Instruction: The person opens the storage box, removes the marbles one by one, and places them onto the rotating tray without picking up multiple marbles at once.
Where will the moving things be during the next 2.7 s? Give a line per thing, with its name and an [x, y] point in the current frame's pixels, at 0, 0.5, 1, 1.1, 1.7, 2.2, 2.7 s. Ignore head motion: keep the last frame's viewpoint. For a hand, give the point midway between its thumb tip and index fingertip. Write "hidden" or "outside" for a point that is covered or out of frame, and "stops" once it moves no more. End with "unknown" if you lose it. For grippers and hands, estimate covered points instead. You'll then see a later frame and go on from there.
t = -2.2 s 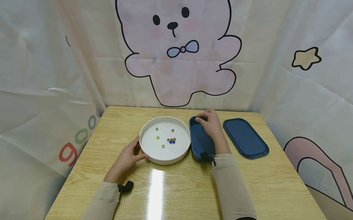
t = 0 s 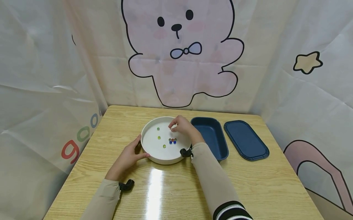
small grayish glass marble: [170, 129] [171, 136] stops
right hand: [172, 129] [174, 126] [178, 123] [179, 124] [183, 128] [198, 134] [215, 139]

